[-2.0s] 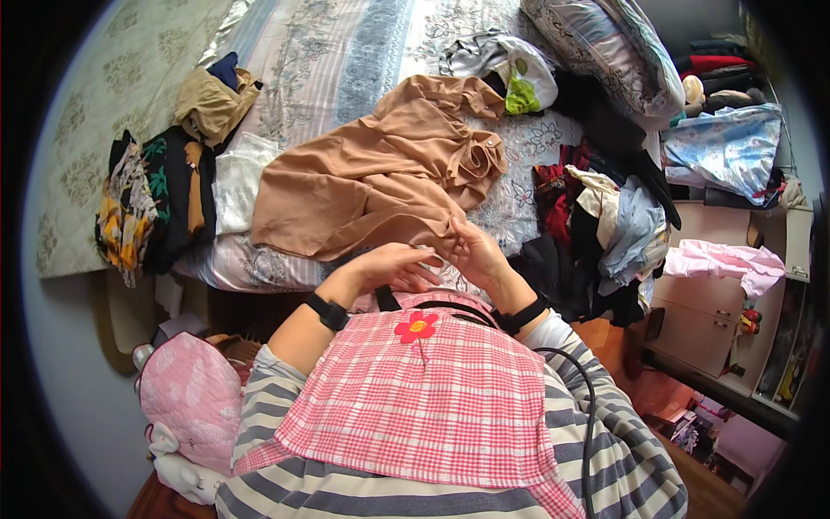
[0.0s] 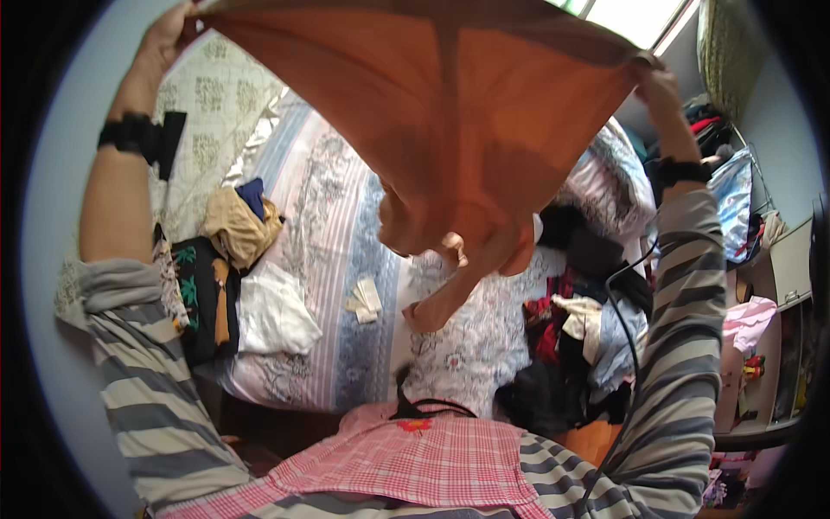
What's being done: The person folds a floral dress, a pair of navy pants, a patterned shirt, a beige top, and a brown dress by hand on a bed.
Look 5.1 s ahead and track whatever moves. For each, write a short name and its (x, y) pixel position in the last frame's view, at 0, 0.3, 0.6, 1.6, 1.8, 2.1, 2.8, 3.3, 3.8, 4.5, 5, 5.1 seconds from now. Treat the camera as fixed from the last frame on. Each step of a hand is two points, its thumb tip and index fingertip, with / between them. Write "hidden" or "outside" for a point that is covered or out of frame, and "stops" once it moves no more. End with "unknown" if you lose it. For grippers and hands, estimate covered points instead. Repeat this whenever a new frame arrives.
brown long-sleeved dress: (454, 130) (469, 29) (434, 49) (407, 337) (402, 338) (403, 326) (402, 317) (417, 299) (415, 297) (413, 312) (420, 302) (418, 298)
right hand: (632, 58)/(630, 55) (716, 1)/outside (712, 60)/(708, 50) (505, 434)/(497, 430) (504, 426)/(496, 423) (505, 419)/(507, 413) (481, 250)/(494, 250) (560, 268)/(545, 253) (471, 282)/(470, 264) (469, 327)/(466, 325) (456, 311)/(454, 304) (456, 308)/(454, 301)

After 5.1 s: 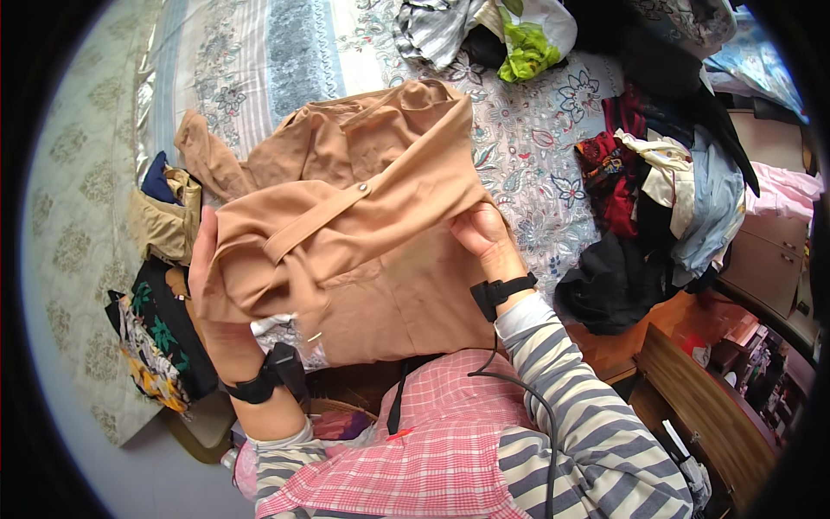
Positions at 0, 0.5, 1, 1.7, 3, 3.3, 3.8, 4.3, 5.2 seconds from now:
brown long-sleeved dress: (383, 227) (394, 228) (396, 227) (387, 228) (381, 214) (366, 213) (385, 208) (391, 223) (405, 249)
left hand: (234, 243)/(228, 206) (269, 243)/(287, 238) (357, 258)/(334, 239) (270, 238)/(280, 229) (199, 143)/(209, 142) (143, 141)/(150, 134) (354, 240)/(357, 215) (347, 334)/(313, 330) (344, 366)/(354, 368)
right hand: (464, 190)/(456, 180) (492, 186)/(476, 175) (504, 193)/(476, 181) (526, 183)/(513, 163) (373, 211)/(358, 190) (372, 209)/(358, 189) (375, 213)/(376, 201) (487, 263)/(493, 237) (521, 335)/(515, 330)

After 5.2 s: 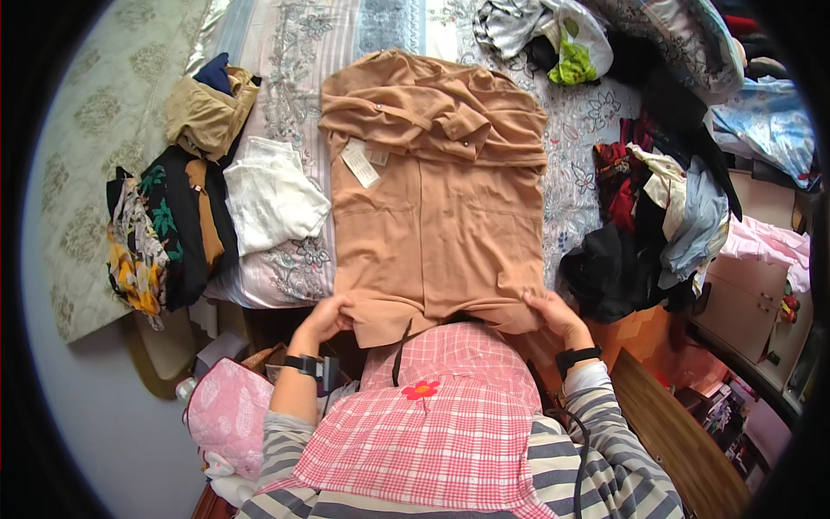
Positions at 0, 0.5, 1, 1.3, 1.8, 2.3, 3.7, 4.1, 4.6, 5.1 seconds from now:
brown long-sleeved dress: (434, 195) (435, 137) (438, 137) (438, 131) (447, 209) (450, 203) (389, 233) (412, 226) (423, 154) (425, 271)
left hand: (345, 300)/(355, 305) (290, 135)/(305, 133) (351, 181)/(322, 191) (354, 175)/(351, 182) (356, 258)/(357, 253) (328, 234)/(336, 228) (360, 244)/(371, 232) (362, 190)/(389, 182) (318, 141)/(343, 136) (397, 313)/(400, 325)
right hand: (525, 294)/(518, 292) (583, 147)/(564, 144) (536, 188)/(534, 201) (528, 181)/(525, 184) (550, 255)/(549, 254) (588, 232)/(576, 221) (456, 241)/(431, 265) (485, 205)/(452, 212) (559, 153)/(541, 132) (476, 312)/(477, 310)

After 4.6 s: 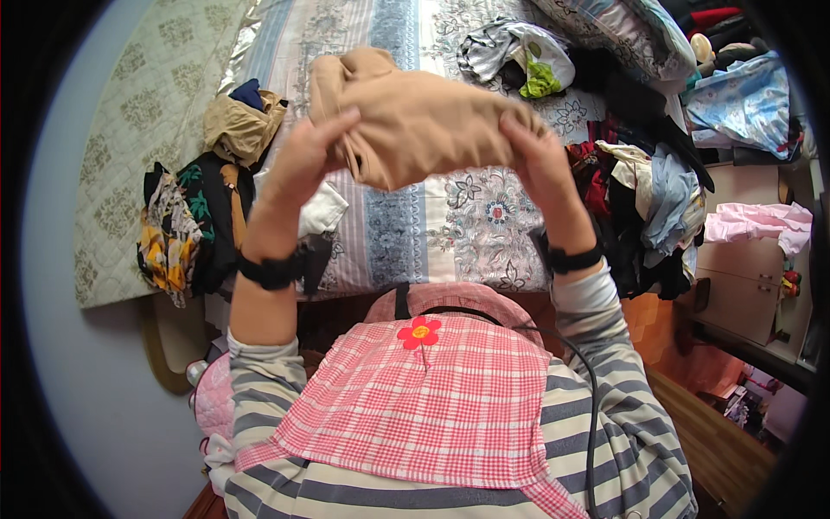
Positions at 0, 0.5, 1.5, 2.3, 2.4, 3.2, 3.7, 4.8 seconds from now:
brown long-sleeved dress: (418, 123) (426, 246) (428, 207) (369, 210) (343, 207) (157, 226) (165, 232) (165, 232)
black garment: (619, 259) (619, 259) (619, 259) (619, 259) (619, 259) (619, 259) (619, 259) (606, 237)
left hand: (356, 115)/(369, 117) (404, 295)/(406, 305) (403, 231)/(367, 239) (346, 218)/(364, 219) (320, 216)/(339, 215) (194, 241)/(203, 244) (356, 225)/(359, 221) (488, 215)/(493, 220)
right hand: (505, 120)/(494, 112) (474, 292)/(476, 292) (463, 218)/(488, 211) (437, 191)/(428, 196) (415, 179)/(406, 185) (538, 262)/(535, 266) (511, 333)/(509, 333) (505, 248)/(504, 222)

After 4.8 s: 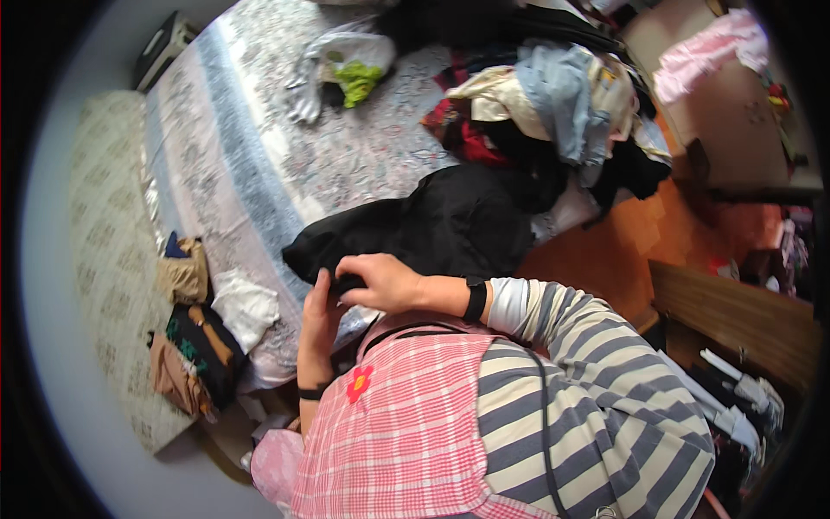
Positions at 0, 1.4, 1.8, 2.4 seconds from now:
black garment: (428, 234) (203, 194) (164, 78) (168, 192)
left hand: (325, 273)/(340, 270) (63, 299)/(57, 270) unknown

